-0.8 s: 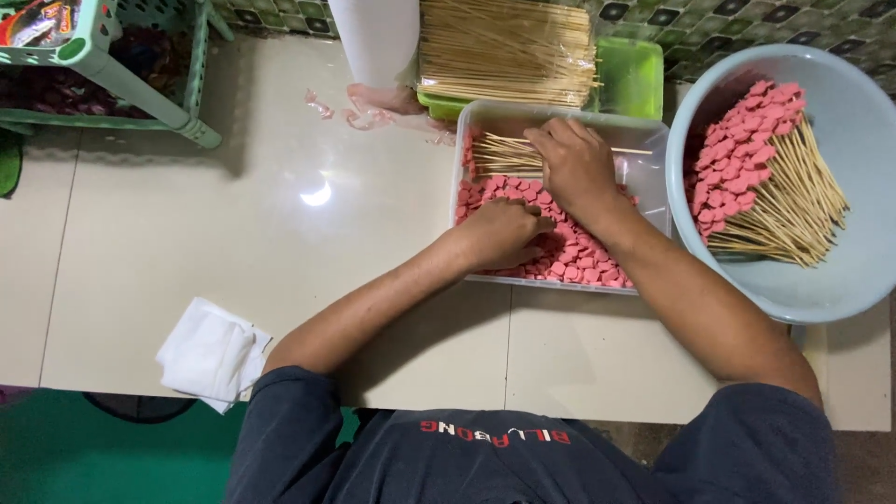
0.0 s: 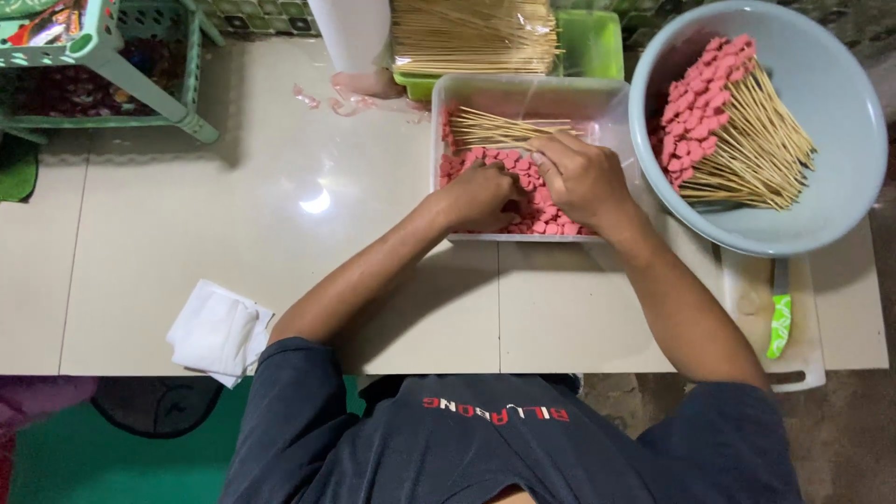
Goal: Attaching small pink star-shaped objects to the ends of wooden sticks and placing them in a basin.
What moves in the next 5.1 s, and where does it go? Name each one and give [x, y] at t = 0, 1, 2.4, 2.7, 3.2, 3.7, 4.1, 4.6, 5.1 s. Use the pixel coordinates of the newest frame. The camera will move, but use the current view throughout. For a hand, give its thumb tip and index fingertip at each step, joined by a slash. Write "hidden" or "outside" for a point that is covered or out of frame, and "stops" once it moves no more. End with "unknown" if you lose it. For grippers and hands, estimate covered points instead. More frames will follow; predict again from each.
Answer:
left hand: [516, 221]/[523, 207] [502, 219]/[520, 208] [536, 170]/[518, 163] [518, 120]/[520, 112] [513, 109]/[515, 106] [517, 112]/[518, 108] [515, 109]/[518, 108] [517, 111]/[518, 109] [518, 118]/[523, 105]
right hand: [533, 154]/[526, 146] [545, 169]/[533, 159] [559, 145]/[546, 142] [559, 143]/[553, 146] stops

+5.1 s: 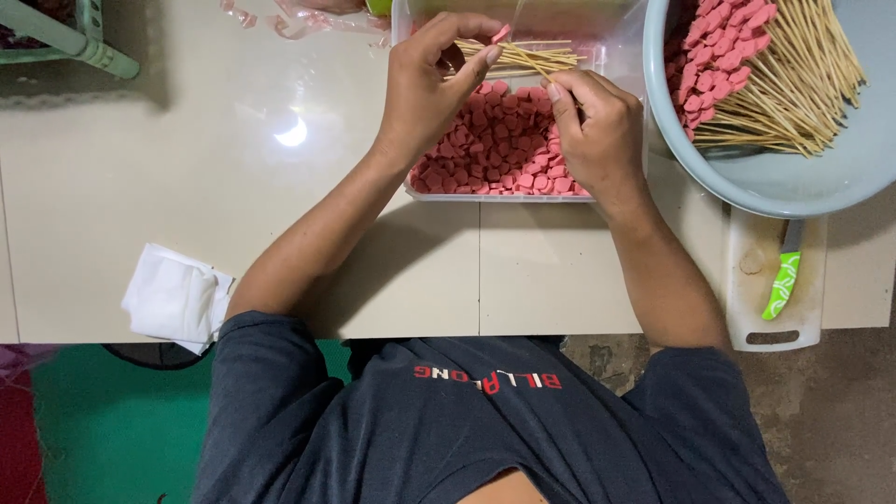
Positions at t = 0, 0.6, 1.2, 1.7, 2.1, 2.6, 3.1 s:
wooden skewer: [546, 77] [550, 74] [552, 72] [556, 73] [545, 78] [493, 23] [482, 19]
small pink star-shaped piece: [501, 34] [512, 26] [516, 23] [520, 27] [496, 38] [426, 8] [413, 16]
left hand: [497, 48]/[502, 29] [502, 56]/[511, 19] [498, 56]/[515, 18] [501, 57]/[511, 27] [513, 153]/[503, 150] [509, 149]/[495, 143] [503, 141]/[504, 136]
right hand: [553, 81]/[547, 82] [556, 80]/[551, 78] [556, 79]/[551, 76] [558, 77]/[551, 73] [553, 87]/[540, 72] [499, 27]/[489, 20] [486, 12]/[474, 13]

